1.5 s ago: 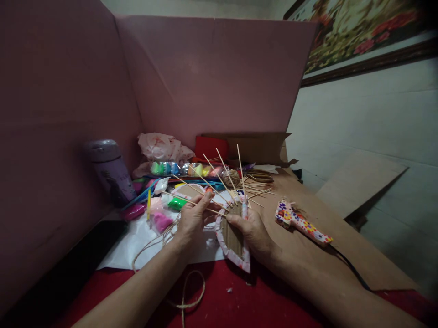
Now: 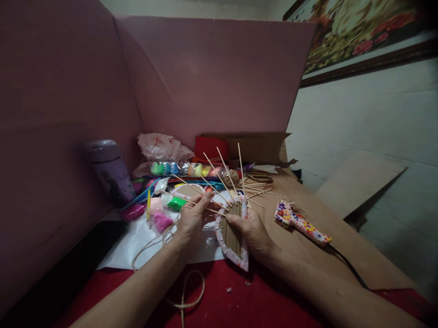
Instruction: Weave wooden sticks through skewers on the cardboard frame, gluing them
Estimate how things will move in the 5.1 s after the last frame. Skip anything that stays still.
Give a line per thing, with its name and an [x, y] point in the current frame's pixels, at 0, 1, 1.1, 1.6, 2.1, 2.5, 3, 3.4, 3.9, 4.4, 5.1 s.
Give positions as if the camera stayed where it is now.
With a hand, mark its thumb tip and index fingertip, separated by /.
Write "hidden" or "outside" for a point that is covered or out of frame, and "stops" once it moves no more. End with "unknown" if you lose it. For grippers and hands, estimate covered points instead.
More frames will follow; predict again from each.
right hand: [226, 214]/[223, 211] [227, 209]/[222, 209] [227, 209]/[222, 208] [227, 208]/[223, 209] [228, 209]/[223, 210] [226, 213]/[222, 209] [226, 214]/[223, 209] [226, 214]/[223, 210] [226, 214]/[223, 211] [229, 211]/[224, 212] [232, 206]/[223, 214]

